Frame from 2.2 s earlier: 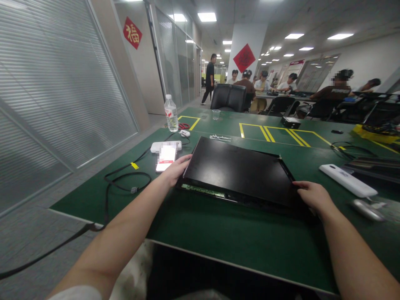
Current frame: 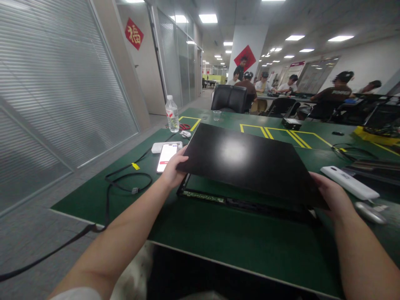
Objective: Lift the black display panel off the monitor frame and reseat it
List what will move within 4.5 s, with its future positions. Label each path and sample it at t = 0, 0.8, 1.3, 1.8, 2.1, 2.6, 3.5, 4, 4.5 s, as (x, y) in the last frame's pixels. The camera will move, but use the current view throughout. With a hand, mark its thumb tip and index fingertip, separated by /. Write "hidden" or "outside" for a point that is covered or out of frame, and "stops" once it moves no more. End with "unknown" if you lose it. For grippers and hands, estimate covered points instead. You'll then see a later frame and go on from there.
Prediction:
black display panel: (246, 162) (266, 168) (303, 168) (338, 168) (344, 171) (345, 170) (340, 171) (331, 164) (293, 155)
left hand: (191, 159)/(197, 142) (195, 155)/(200, 156) (207, 176)/(206, 169) (207, 181)/(206, 173) (205, 181)/(206, 173) (205, 182)/(206, 175) (205, 182)/(206, 176) (204, 180)/(206, 174) (196, 157)/(196, 156)
right hand: (305, 174)/(295, 174) (326, 174)/(315, 167) unknown

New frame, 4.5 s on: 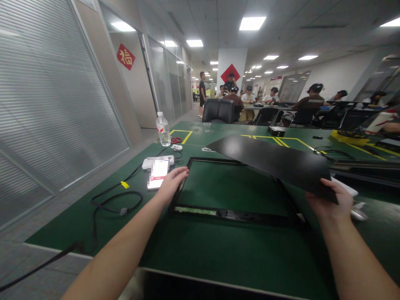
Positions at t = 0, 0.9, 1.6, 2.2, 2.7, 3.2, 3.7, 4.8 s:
black display panel: (278, 162) (239, 173) (222, 174) (229, 181) (229, 181) (231, 183) stops
left hand: (188, 171)/(188, 169) (175, 169)/(182, 160) (170, 168)/(174, 159) (180, 177)/(183, 166) (182, 178)/(185, 168) (186, 179)/(190, 169) (188, 179)/(192, 170) (189, 180)/(192, 170)
right hand: (318, 181)/(320, 170) (297, 184)/(289, 174) (285, 186)/(281, 179) (288, 184)/(290, 182) (288, 184)/(290, 185) unknown

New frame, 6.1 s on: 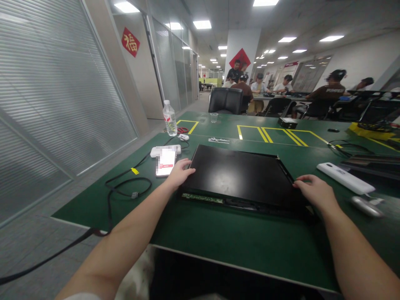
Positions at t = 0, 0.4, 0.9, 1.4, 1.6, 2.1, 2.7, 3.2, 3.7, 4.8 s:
left hand: (195, 170)/(194, 164) (194, 173)/(195, 171) (195, 175)/(194, 171) (199, 181)/(200, 172) (200, 188)/(202, 181) (199, 194)/(200, 188) (196, 193)/(200, 189) (194, 192)/(200, 190) (196, 181)/(197, 179) (185, 175)/(184, 179)

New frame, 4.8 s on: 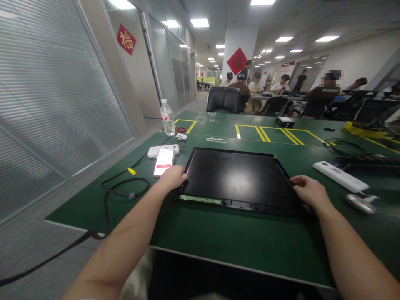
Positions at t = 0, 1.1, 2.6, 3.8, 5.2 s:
black display panel: (238, 178) (234, 173) (232, 172) (232, 170) (242, 165)
left hand: (183, 175)/(182, 179) (190, 165)/(181, 165) (196, 164)/(192, 159) (195, 158)/(194, 155) (187, 159)/(191, 149)
right hand: (295, 188)/(289, 182) (290, 184)/(288, 182) (289, 184)/(284, 182) (292, 187)/(284, 181) (298, 170)/(290, 169)

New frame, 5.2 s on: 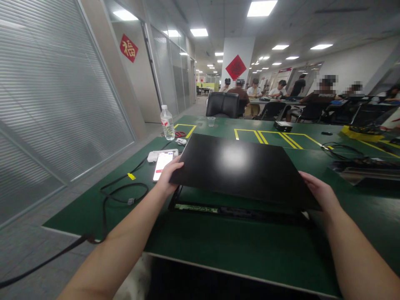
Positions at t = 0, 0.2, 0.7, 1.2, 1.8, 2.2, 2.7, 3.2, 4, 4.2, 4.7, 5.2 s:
black display panel: (241, 169) (250, 168) (262, 170) (312, 163) (328, 171) (325, 170) (319, 169) (317, 169) (320, 170) (318, 169) (321, 169) (292, 163)
left hand: (186, 164)/(190, 153) (186, 164)/(192, 154) (189, 158)/(196, 163) (200, 180)/(200, 173) (199, 183)/(200, 176) (198, 186)/(200, 178) (198, 186)/(200, 179) (198, 186)/(200, 180) (199, 186)/(200, 180) (199, 186)/(200, 180) (198, 184)/(200, 179) (197, 179)/(200, 175)
right hand: (296, 174)/(289, 173) (312, 169)/(296, 169) (317, 176)/(303, 171) (326, 178)/(341, 178) (329, 183)/(357, 181) (320, 181)/(344, 184) (314, 182)/(337, 184) (310, 183)/(332, 184) (314, 182)/(338, 184) (313, 183)/(335, 184) (317, 181)/(338, 182) (321, 179)/(332, 176)

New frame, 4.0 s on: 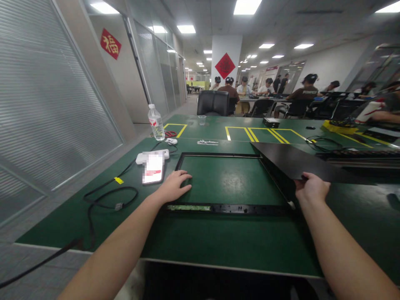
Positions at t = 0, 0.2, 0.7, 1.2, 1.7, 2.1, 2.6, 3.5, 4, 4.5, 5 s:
black display panel: (304, 163) (302, 162) (304, 161) (279, 158) (252, 161) (236, 168) (218, 170) (219, 172) (218, 172) (222, 173) (222, 174)
left hand: (191, 186)/(192, 179) (191, 186)/(192, 179) (190, 184)/(192, 179) (188, 178)/(191, 174) (175, 160)/(184, 162) (169, 162)/(175, 153) (162, 160)/(165, 153) (172, 168)/(176, 159) (170, 166)/(174, 157) (176, 168)/(180, 159) (178, 170)/(182, 162)
right hand: (299, 174)/(319, 175) (298, 175)/(317, 175) (301, 173)/(319, 173) (305, 171)/(313, 167) (308, 172)/(306, 163) (288, 173)/(279, 163) (276, 175)/(272, 170) (278, 172)/(280, 171) stops

